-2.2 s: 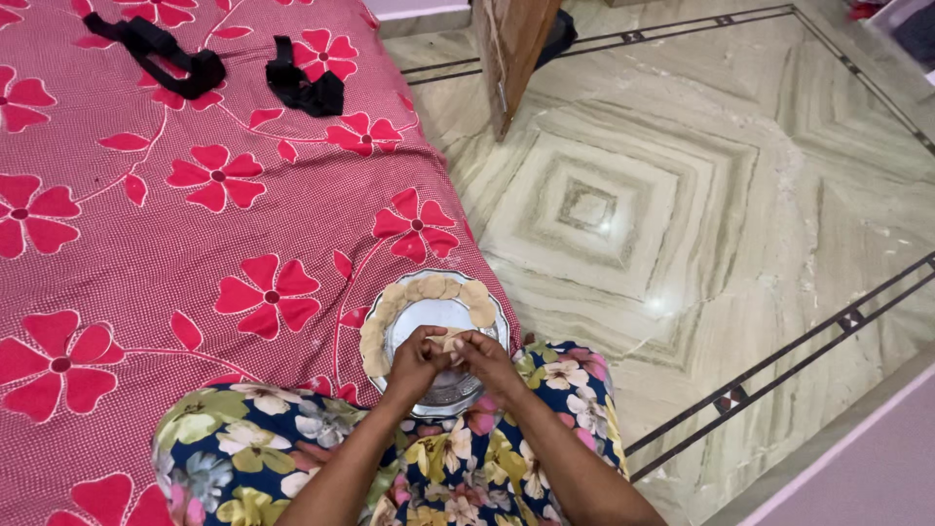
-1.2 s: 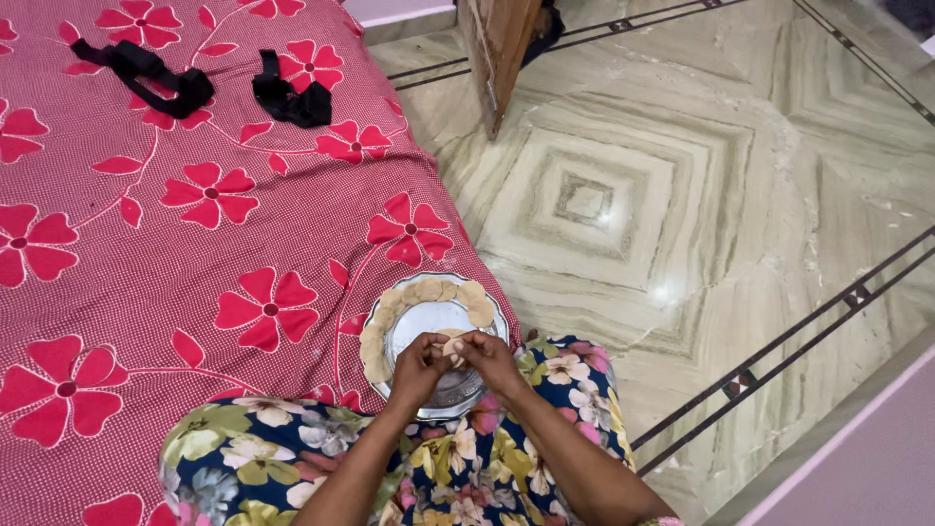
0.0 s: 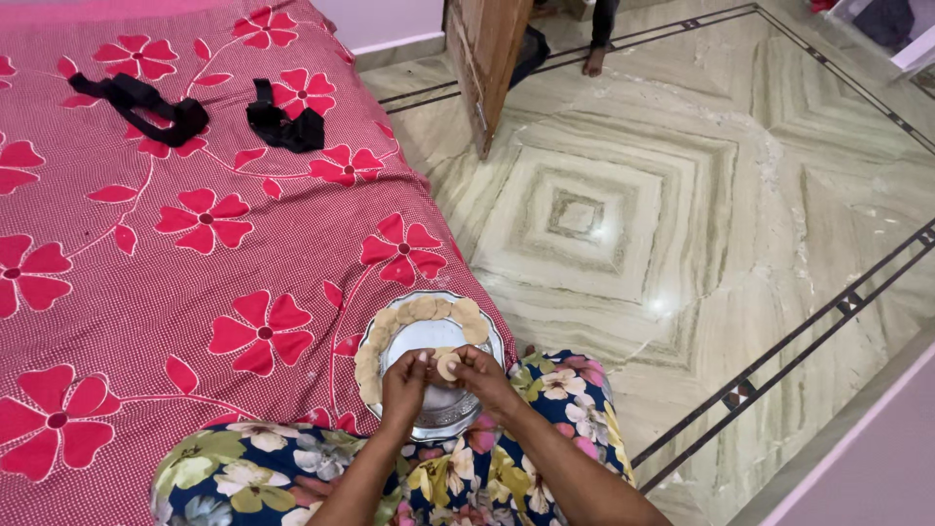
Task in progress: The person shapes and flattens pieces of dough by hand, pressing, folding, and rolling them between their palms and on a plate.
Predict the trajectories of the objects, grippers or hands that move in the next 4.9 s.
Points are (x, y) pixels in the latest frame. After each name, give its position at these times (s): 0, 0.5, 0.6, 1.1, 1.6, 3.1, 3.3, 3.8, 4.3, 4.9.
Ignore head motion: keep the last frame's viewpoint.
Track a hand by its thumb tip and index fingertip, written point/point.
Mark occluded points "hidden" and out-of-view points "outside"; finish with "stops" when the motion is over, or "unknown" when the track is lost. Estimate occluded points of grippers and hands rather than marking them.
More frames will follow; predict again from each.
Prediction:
left hand: (422, 358)/(433, 356) (444, 366)/(444, 370) (442, 365)/(443, 369) (454, 352)/(418, 322) (456, 362)/(450, 352) (447, 362)/(447, 361) (442, 364)/(443, 360) (446, 371)/(442, 356) (447, 362)/(447, 364) (448, 366)/(447, 350)
right hand: (452, 362)/(447, 359) (448, 375)/(447, 364) (449, 371)/(446, 366) (468, 360)/(472, 347) (457, 365)/(460, 354) (454, 366)/(449, 358) stops

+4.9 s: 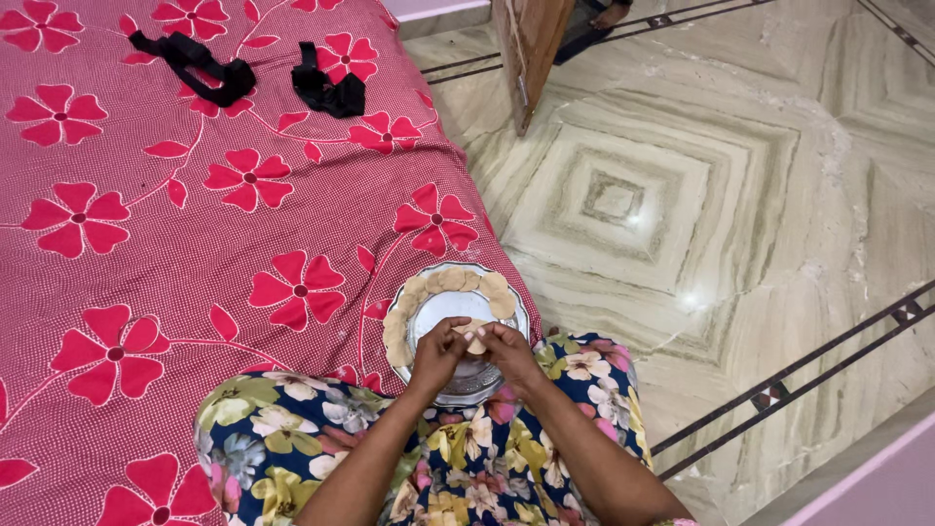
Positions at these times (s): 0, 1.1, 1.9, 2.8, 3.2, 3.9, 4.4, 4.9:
left hand: (470, 339)/(469, 323) (458, 348)/(461, 324) (467, 346)/(463, 348) (467, 353)/(467, 348) (470, 348)/(466, 351) (461, 338)/(462, 328) (462, 340)/(461, 331) (466, 339)/(467, 336)
right hand: (480, 329)/(472, 334) (682, 282)/(697, 285) (469, 340)/(464, 339) (472, 340)/(470, 343) (472, 340)/(470, 342) (468, 344)/(467, 336) stops

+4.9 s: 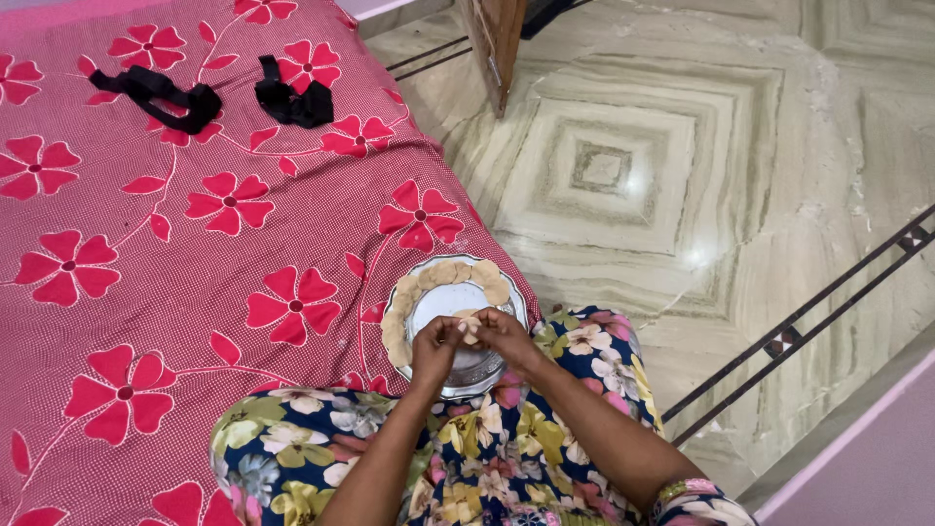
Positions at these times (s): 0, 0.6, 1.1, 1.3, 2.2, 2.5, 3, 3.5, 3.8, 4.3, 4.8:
left hand: (465, 328)/(467, 325) (461, 325)/(458, 312) (467, 330)/(457, 317) (462, 327)/(465, 329) (463, 329)/(460, 325) (458, 324)/(459, 323) (450, 315)/(468, 323) (465, 333)/(465, 327) (465, 327)/(463, 328) (463, 335)/(460, 313) (474, 347)/(462, 314)

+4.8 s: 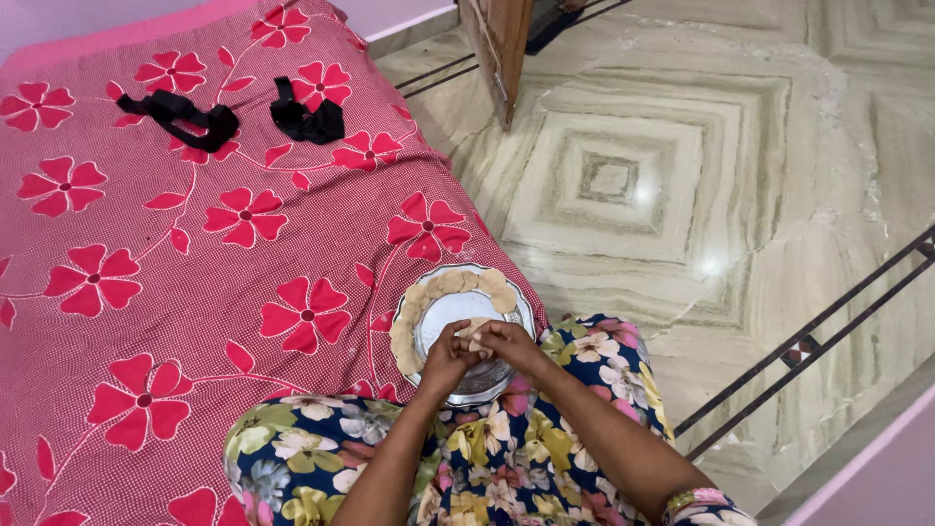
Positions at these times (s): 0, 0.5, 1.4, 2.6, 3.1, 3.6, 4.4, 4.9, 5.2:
left hand: (481, 357)/(469, 324) (476, 352)/(466, 323) (466, 331)/(475, 342) (469, 333)/(469, 330) (478, 325)/(476, 324) (481, 333)/(478, 332) (467, 321)/(468, 323) (471, 335)/(470, 335) (470, 333)/(471, 338)
right hand: (481, 339)/(474, 339) (479, 337)/(475, 338) (482, 335)/(482, 332) (487, 323)/(479, 320) (482, 313)/(478, 313) (480, 317)/(479, 320) (479, 328)/(475, 323) (479, 332)/(476, 315) (478, 341)/(476, 314)

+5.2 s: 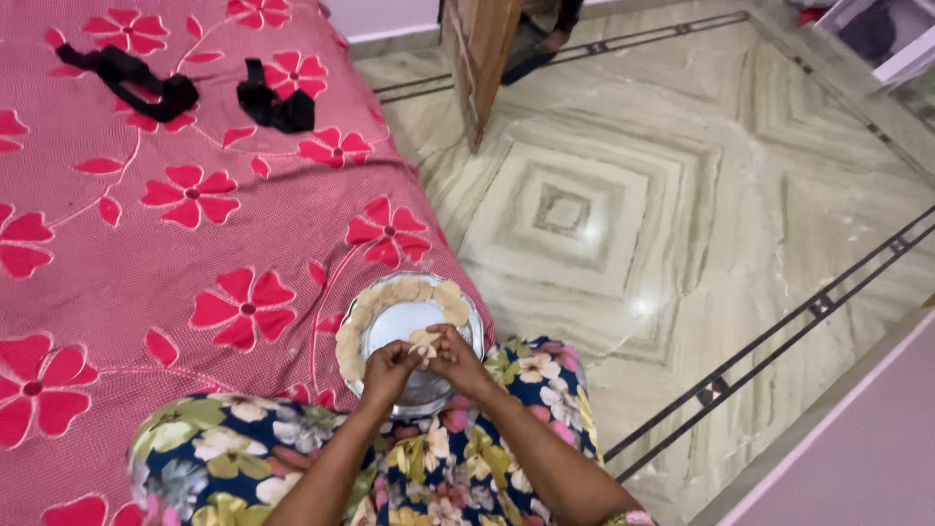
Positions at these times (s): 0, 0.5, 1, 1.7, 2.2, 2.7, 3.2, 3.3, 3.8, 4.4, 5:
small flat dough disc: (424, 343) (427, 349) (421, 350) (431, 352) (435, 354) (431, 352) (434, 358) (431, 361) (435, 363) (431, 365) (439, 362)
left hand: (422, 352)/(422, 357) (422, 362)/(422, 345) (428, 352)/(426, 350) (425, 345)/(426, 348) (427, 349)/(432, 352) (424, 354)/(423, 340) (427, 353)/(427, 351) (425, 355)/(426, 352) (435, 369)/(426, 341) (428, 364)/(428, 357) (428, 358)/(435, 360)
right hand: (429, 361)/(430, 332) (437, 352)/(436, 342) (434, 353)/(430, 351) (436, 352)/(432, 352) (437, 351)/(432, 351) (439, 350)/(434, 348) (437, 352)/(433, 351) (439, 351)/(434, 351) (438, 355)/(436, 360) (442, 349)/(431, 352) (442, 353)/(440, 352)

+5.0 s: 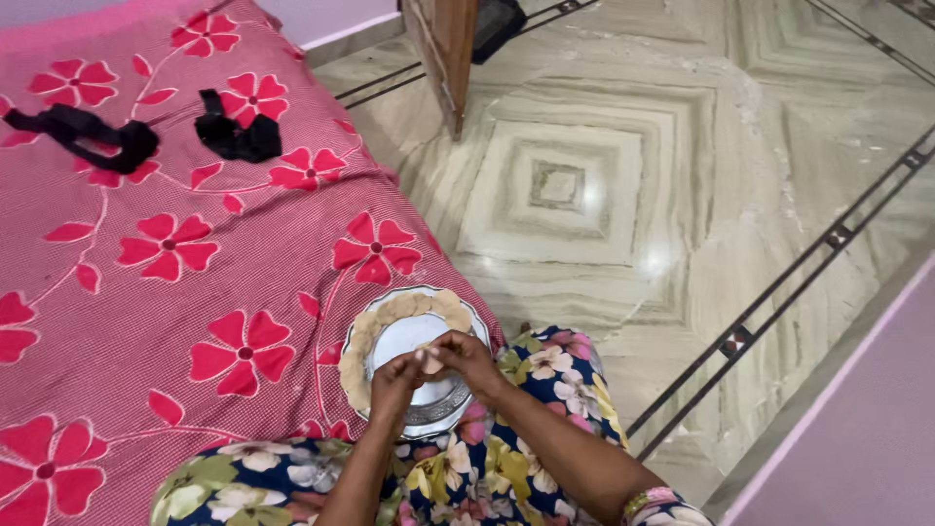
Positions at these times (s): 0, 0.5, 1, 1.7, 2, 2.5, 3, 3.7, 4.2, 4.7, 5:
small flat dough disc: (431, 359) (423, 351) (434, 351) (431, 341) (435, 340) (371, 299) stops
left hand: (420, 357)/(428, 357) (411, 349)/(416, 350) (427, 355)/(428, 339) (426, 340)/(428, 340) (432, 343)/(432, 343) (385, 312)/(388, 301) (407, 329)/(397, 300) (444, 346)/(435, 306) (437, 352)/(430, 315) (392, 322)/(446, 318) (387, 338)/(419, 309)
right hand: (431, 351)/(430, 349) (436, 363)/(435, 344) (442, 345)/(438, 346) (441, 332)/(436, 333) (443, 334)/(437, 328) (456, 335)/(449, 317) (466, 324)/(459, 305) (452, 328)/(446, 317) (456, 329)/(446, 318) (408, 318)/(412, 288) (391, 322)/(394, 274)

